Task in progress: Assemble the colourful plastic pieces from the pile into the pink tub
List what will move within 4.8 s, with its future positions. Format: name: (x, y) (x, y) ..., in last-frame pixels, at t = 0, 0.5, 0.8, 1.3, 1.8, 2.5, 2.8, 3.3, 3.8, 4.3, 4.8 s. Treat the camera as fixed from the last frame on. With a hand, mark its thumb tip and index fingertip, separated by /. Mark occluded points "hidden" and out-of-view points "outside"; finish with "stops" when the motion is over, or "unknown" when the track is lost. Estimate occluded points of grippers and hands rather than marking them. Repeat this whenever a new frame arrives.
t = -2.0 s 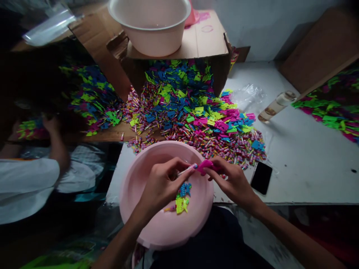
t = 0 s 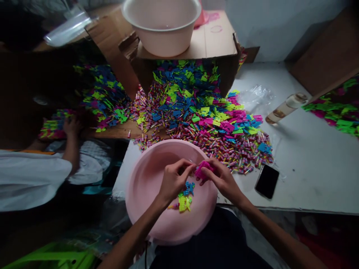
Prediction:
pink plastic piece: hidden hidden hidden hidden (231, 124) (213, 164) (212, 162) (209, 165) (205, 169) (207, 170) (210, 169)
handful of small pink patterned tubes: (184, 172) (189, 169) (190, 172) (181, 178) (174, 194) (187, 169) (188, 164) (190, 167) (186, 169) (188, 171) (188, 177)
left hand: (193, 164)/(194, 168) (197, 168)/(196, 166) (197, 173)/(197, 168) (188, 163)/(187, 168) (182, 174)/(182, 179) (193, 159)/(189, 163) (196, 160)/(195, 160) (198, 166)/(198, 166) (196, 169)/(196, 171) (198, 172)/(199, 167) (197, 175)/(198, 167)
right hand: (204, 169)/(201, 168) (206, 170)/(204, 165) (207, 175)/(203, 168) (197, 170)/(193, 166) (229, 120)/(230, 117) (212, 162)/(209, 162) (217, 158)/(205, 162) (207, 166)/(206, 167) (204, 172)/(199, 170) (206, 173)/(203, 168) (206, 173)/(205, 166)

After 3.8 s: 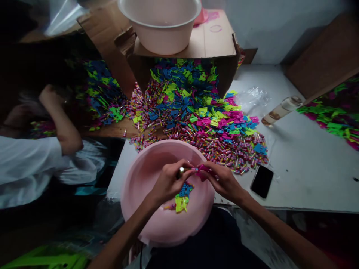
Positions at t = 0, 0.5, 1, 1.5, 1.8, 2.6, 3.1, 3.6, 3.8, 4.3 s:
pink plastic piece: (203, 171) (205, 173) (208, 171) (210, 176) (210, 177) (201, 172) (190, 176) (190, 176) (190, 176) hidden
pink plastic piece: hidden hidden hidden hidden hidden hidden hidden (223, 120) (209, 151) (204, 170)
handful of small pink patterned tubes: (184, 171) (186, 174) (186, 180) (188, 184) (188, 187) (180, 172) (161, 197) (160, 196) (163, 195) (182, 176)
left hand: (194, 172)/(194, 173) (196, 174)/(197, 169) (195, 178)/(197, 170) (198, 181)/(199, 174) (197, 180)/(199, 175) (191, 172)/(191, 170) (166, 176)/(167, 178) (163, 172)/(164, 178) (170, 171)/(171, 170) (193, 174)/(192, 171)
right hand: (201, 174)/(197, 172) (204, 175)/(201, 171) (204, 175)/(203, 169) (207, 180)/(204, 175) (206, 182)/(202, 175) (199, 176)/(196, 171) (207, 125)/(203, 122) (215, 119)/(212, 123) (208, 147)/(206, 149) (201, 174)/(199, 172)

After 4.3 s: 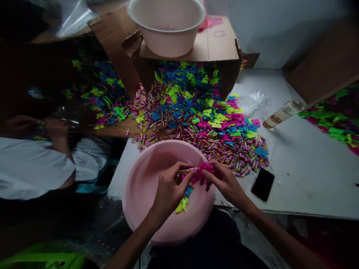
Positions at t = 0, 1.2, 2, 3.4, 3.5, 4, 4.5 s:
pink plastic piece: (206, 170) (208, 169) (204, 181) hidden hidden hidden hidden
yellow plastic piece: hidden hidden hidden (216, 174) (215, 176) (215, 176) (212, 183)
handful of small pink patterned tubes: (184, 175) (189, 173) (182, 180) (192, 172) (194, 173) (194, 179) (200, 180)
left hand: (196, 173)/(194, 170) (197, 172)/(198, 166) (197, 178)/(196, 179) (202, 172)/(200, 171) (203, 173)/(201, 171) (203, 180)/(207, 177) (198, 184)/(206, 183)
right hand: (203, 173)/(201, 172) (207, 172)/(206, 170) (203, 180)/(200, 179) (211, 178)/(208, 176) (211, 181)/(209, 180) (212, 178)/(211, 182) (212, 188)/(213, 192)

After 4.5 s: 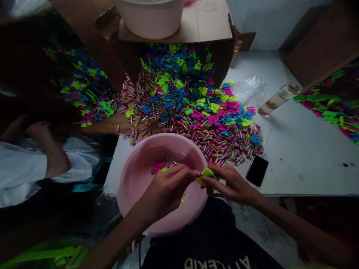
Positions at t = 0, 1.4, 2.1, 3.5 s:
yellow plastic piece: (205, 176) (176, 162) hidden hidden
pink plastic piece: hidden (215, 120) (204, 162) hidden
handful of small pink patterned tubes: (192, 175) (171, 193) (184, 163) (171, 168)
left hand: (190, 179)/(198, 178) (180, 170)/(179, 171) (195, 163)/(195, 160) (167, 154)/(164, 154)
right hand: (204, 182)/(205, 185) (212, 117)/(209, 121) (204, 165)/(201, 165) (192, 155)/(180, 154)

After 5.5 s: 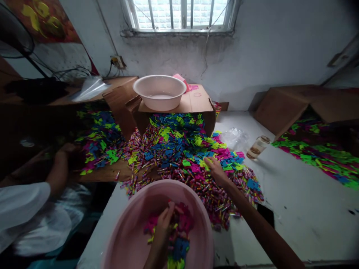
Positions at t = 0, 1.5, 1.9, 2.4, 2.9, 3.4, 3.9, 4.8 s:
yellow plastic piece: (205, 164) (209, 203) (210, 208) (210, 219) (213, 222) (210, 226) (209, 237) (210, 231)
handful of small pink patterned tubes: hidden (188, 213) (192, 217) (197, 220) (196, 221) (195, 232) (195, 240) (194, 241)
right hand: (204, 158)/(206, 161) (208, 209)/(206, 208) (208, 215)/(205, 215) (211, 227)/(208, 228) (212, 230)/(204, 221) (213, 238)/(202, 229) (213, 246)/(200, 238) (215, 240)/(201, 233)

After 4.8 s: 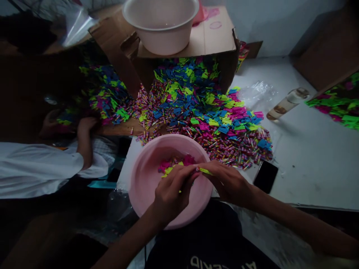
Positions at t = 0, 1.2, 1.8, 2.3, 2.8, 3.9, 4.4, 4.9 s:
yellow plastic piece: (205, 171) (208, 177) (202, 186) (193, 200) (185, 197) hidden hidden hidden
green plastic piece: hidden hidden hidden hidden hidden hidden (195, 150) (197, 167)
handful of small pink patterned tubes: (190, 176) (188, 170) (187, 176) hidden hidden (167, 159) (172, 154) (178, 170)
left hand: (194, 176)/(199, 169) (194, 171)/(199, 167) (185, 181)/(193, 176) (180, 196)/(185, 191) (188, 203)/(178, 187) (168, 164)/(171, 154) (179, 152)/(182, 148) (185, 172)/(188, 163)
right hand: (210, 178)/(196, 171) (201, 175)/(203, 176) (195, 181)/(199, 183) (186, 194)/(191, 194) (177, 194)/(185, 188) (183, 123)/(187, 122) (191, 153)/(191, 141) (196, 169)/(195, 166)

